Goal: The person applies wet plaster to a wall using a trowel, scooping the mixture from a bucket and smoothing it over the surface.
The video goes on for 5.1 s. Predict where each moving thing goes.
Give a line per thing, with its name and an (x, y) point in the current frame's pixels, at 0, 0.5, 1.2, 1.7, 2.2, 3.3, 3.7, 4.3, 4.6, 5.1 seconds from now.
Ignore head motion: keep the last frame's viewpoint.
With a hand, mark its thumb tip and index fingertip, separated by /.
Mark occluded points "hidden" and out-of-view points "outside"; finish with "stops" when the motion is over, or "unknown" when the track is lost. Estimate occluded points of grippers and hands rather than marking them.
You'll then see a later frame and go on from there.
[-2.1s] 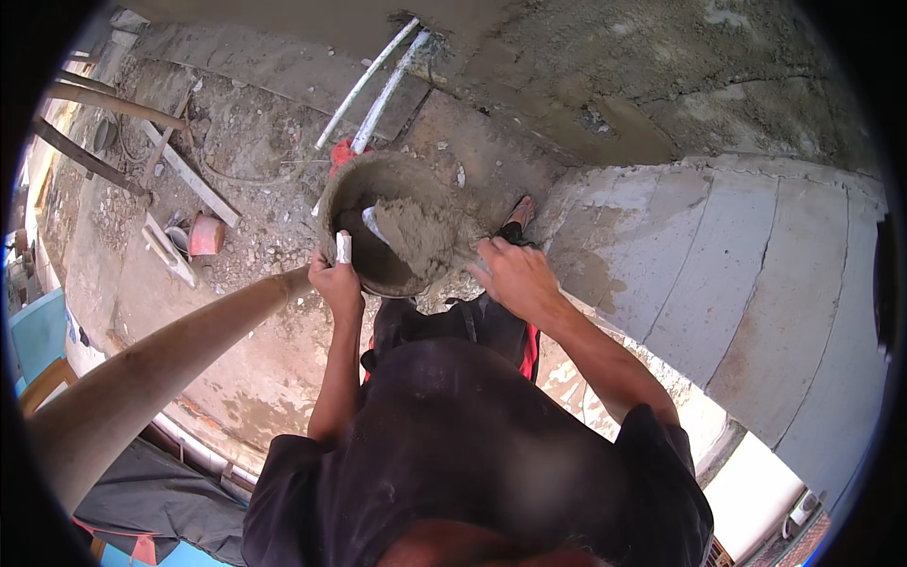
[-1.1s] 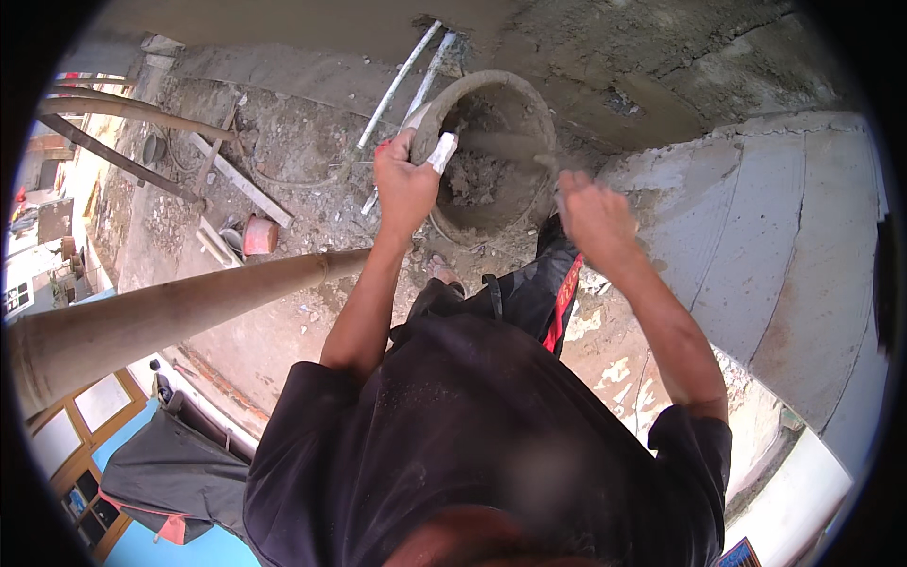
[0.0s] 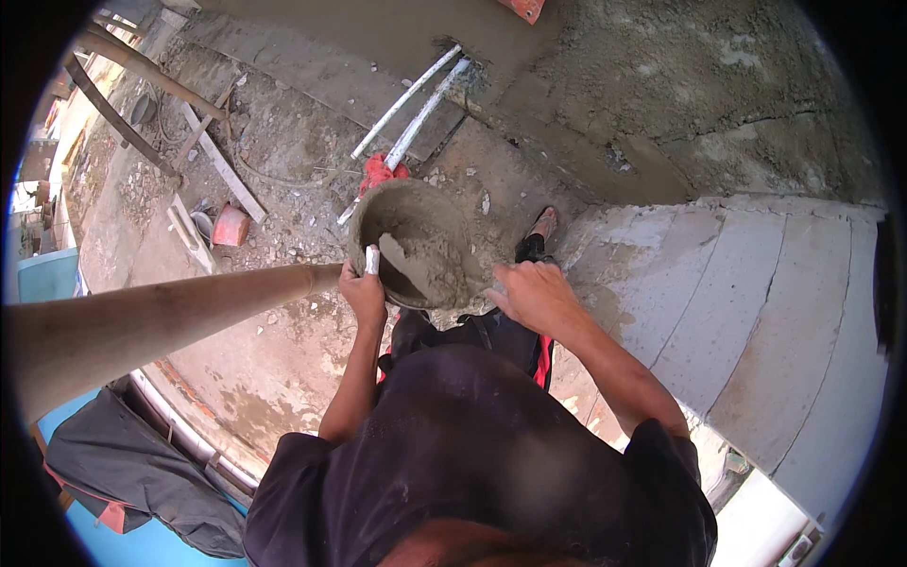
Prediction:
white mortar-coated bucket: (412, 244) (432, 269) (473, 203) (443, 219) (406, 285) (490, 198) (437, 200) (421, 289) (451, 242) (497, 181)
pointed steel trowel with wooden handle: (437, 269) (530, 165) (508, 192) (459, 231) (477, 264) (501, 208) (452, 220) (547, 147) (493, 237) (519, 191)
left hand: (371, 248)/(372, 248) (399, 275)/(398, 278) (464, 194)/(452, 173) (390, 216)/(387, 211) (378, 294)/(378, 297) (476, 188)/(463, 161) (386, 205)/(380, 201) (397, 294)/(397, 303) (422, 238)/(416, 240) (460, 143)/(460, 130)
right hand: (495, 293)/(509, 280) (565, 184)/(580, 186) (546, 236)/(556, 225) (494, 276)/(507, 264) (533, 252)/(539, 257) (522, 256)/(533, 243) (497, 264)/(509, 253) (548, 190)/(553, 197) (529, 262)/(535, 254) (534, 237)/(537, 222)

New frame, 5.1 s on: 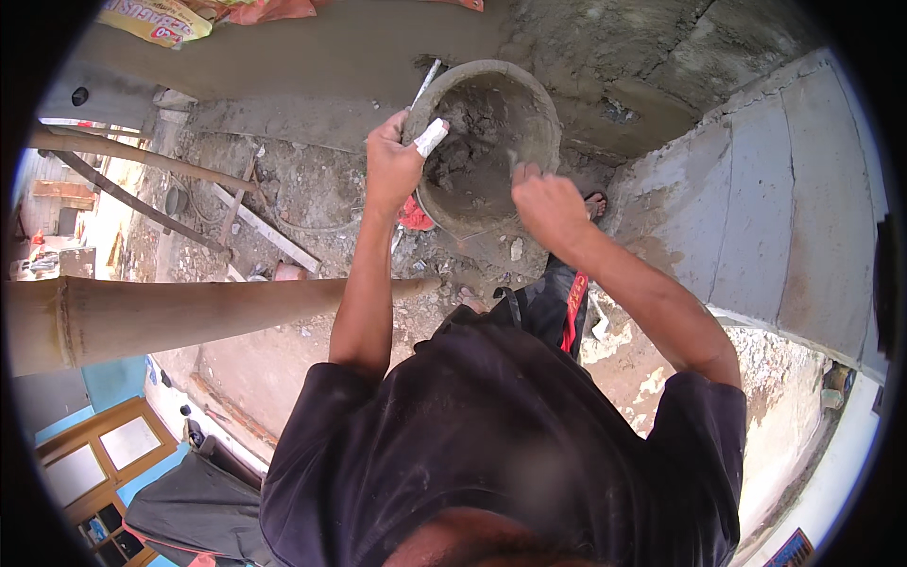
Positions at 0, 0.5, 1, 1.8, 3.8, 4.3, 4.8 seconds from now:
white mortar-coated bucket: (482, 147) (453, 161) (446, 176) (459, 267) (484, 184) stops
pointed steel trowel with wooden handle: (510, 153) (469, 189) (477, 193) (515, 204) (592, 92) (505, 63) (549, 96)
left hand: (437, 127)/(435, 118) (424, 155)/(412, 138) (397, 189)/(392, 197) (431, 278)/(431, 281) (468, 186)/(466, 187) (464, 186)/(464, 188) (460, 188)/(459, 188)
right hand: (539, 188)/(537, 175) (506, 233)/(515, 219) (520, 225)/(531, 213) (546, 215)/(556, 214) (581, 117)/(581, 121) (499, 88)/(498, 92) (564, 118)/(576, 116)

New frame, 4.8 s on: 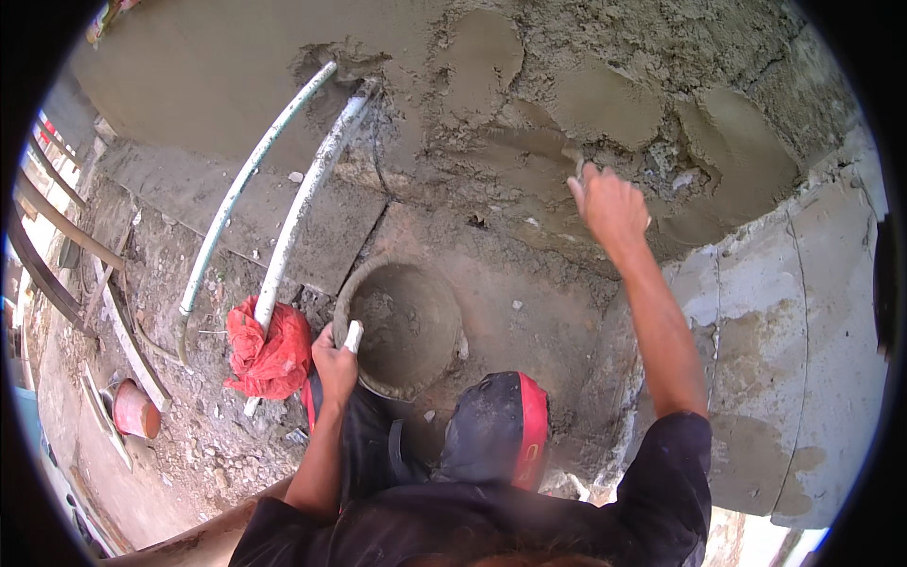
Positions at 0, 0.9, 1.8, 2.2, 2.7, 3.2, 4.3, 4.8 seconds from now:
white mortar-coated bucket: (400, 326) (394, 325) (388, 331) (390, 328) (399, 294) (404, 277) (391, 284) (375, 312)
pointed steel trowel with wooden handle: (546, 145) (478, 133) (507, 35) (515, 86) (449, 293) (434, 259) (428, 309) (455, 337)
left hand: (358, 326)/(358, 324) (350, 328)/(351, 326) (347, 338)/(349, 335) (356, 336)/(356, 330) (378, 265)/(369, 261) (385, 227)/(379, 234) (340, 268)/(337, 294) (319, 318)/(329, 339)
right hand: (573, 187)/(592, 186) (479, 172)/(486, 187) (540, 70)/(567, 74) (523, 134)/(536, 153) (499, 320)/(509, 306) (453, 300)/(453, 295) (469, 330)/(481, 321) (514, 323)/(527, 320)

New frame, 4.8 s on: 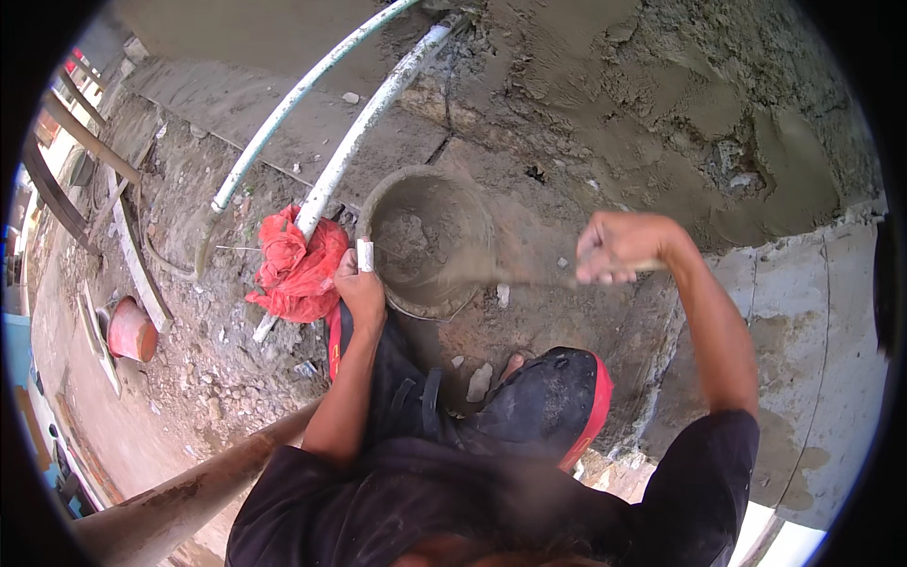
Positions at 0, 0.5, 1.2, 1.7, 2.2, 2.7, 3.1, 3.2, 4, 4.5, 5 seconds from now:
white mortar-coated bucket: (425, 241) (422, 246) (418, 250) (421, 246) (423, 251) (423, 248) (438, 240) (429, 244) (441, 244) (436, 242) (444, 247)
pointed steel trowel with wooden handle: (517, 275) (600, 140) (621, 4) (549, 93) (545, 109) (703, 74) (546, 153) (571, 109) (562, 137) (575, 188) (610, 112)
left hand: (363, 239)/(370, 263) (360, 258)/(372, 267) (357, 260)/(370, 275) (357, 257)/(371, 269) (366, 263)/(377, 279) (362, 259)/(376, 272) (374, 227)/(384, 235) (366, 232)/(378, 242) (383, 233)/(393, 247) (377, 236)/(385, 257) (387, 235)/(391, 261)
right hand: (582, 270)/(592, 270) (599, 192)/(605, 191) (634, 51)/(643, 68) (559, 133)/(561, 149) (561, 143)/(578, 149) (690, 115)/(688, 127) (567, 181)/(584, 183) (593, 148)/(608, 154) (576, 169)/(577, 181) (590, 224)/(603, 224) (626, 147)/(636, 152)

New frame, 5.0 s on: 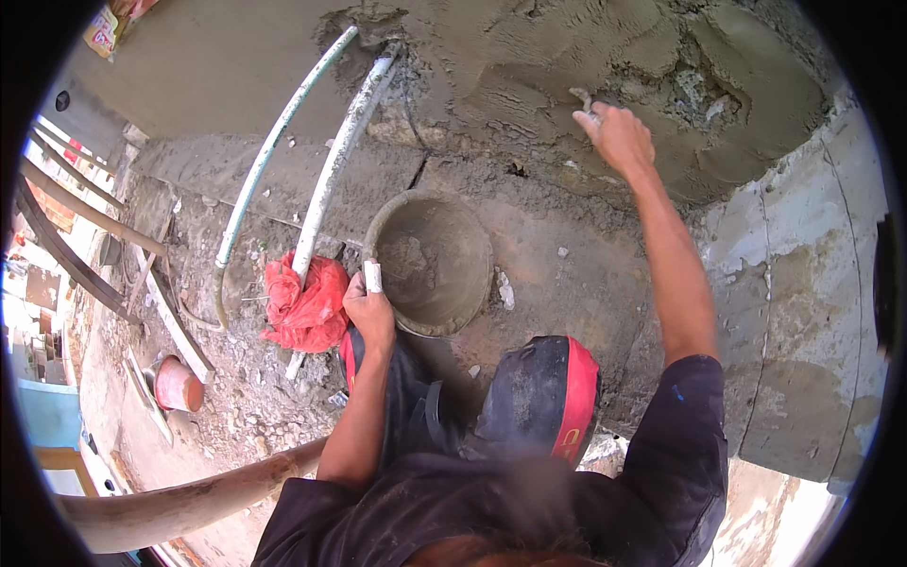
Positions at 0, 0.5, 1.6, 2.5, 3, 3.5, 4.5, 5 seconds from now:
white mortar-coated bucket: (428, 262) (461, 230) (482, 233) (424, 235) (431, 235) (446, 190) hidden outside
pointed steel trowel with wooden handle: (556, 88) (504, 236) (468, 261) (564, 270) (584, 178) (626, 45) outside outside
left hand: (372, 262)/(382, 284) (433, 172)/(427, 186) (466, 190)/(464, 192) (373, 238)/(385, 242) (369, 239)/(385, 243) (387, 247)/(394, 257) (312, 399)/(353, 394) outside
right hand: (581, 117)/(597, 119) (558, 270)/(557, 250) (488, 297)/(490, 294) (616, 256)/(623, 263) (608, 215)/(619, 206) (677, 90)/(686, 83) outside outside

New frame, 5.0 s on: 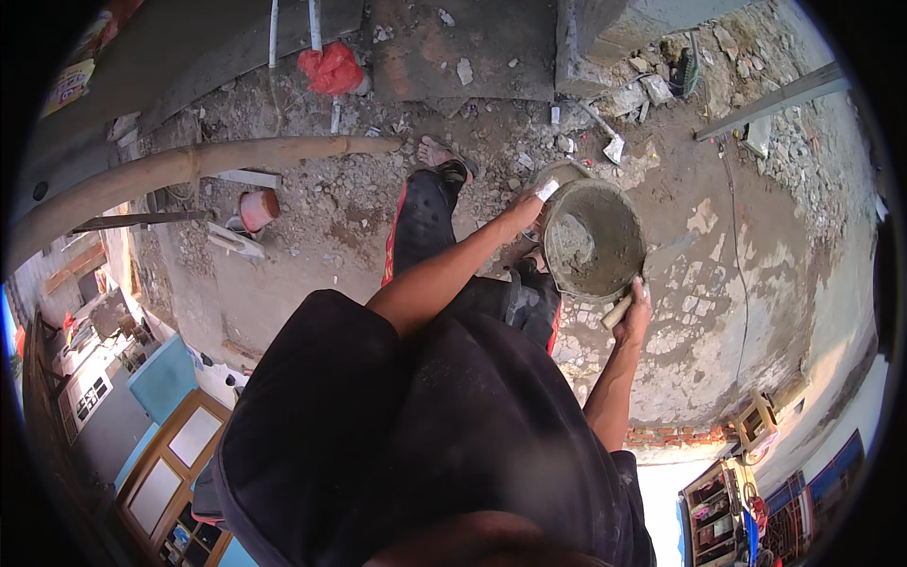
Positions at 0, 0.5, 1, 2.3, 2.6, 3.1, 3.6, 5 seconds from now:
white mortar-coated bucket: (592, 240) (628, 301) (627, 264) stops
pointed steel trowel with wooden handle: (624, 301) (650, 319) (521, 216) (492, 212) (503, 207) (504, 183) (499, 205) (534, 168)
left hand: (550, 188)/(548, 201) (449, 270)/(436, 233) (454, 252)/(439, 218) (432, 243)/(424, 211) (435, 236)/(427, 205) (439, 235)/(430, 205) (431, 246)/(427, 215) (453, 192)/(443, 171)
right hand: (636, 280)/(634, 276) (630, 307)/(627, 313) (526, 248)/(533, 240) (501, 240)/(502, 234) (503, 236)/(510, 230) (501, 218)/(506, 214) (496, 238)/(505, 235) (545, 198)/(552, 201)

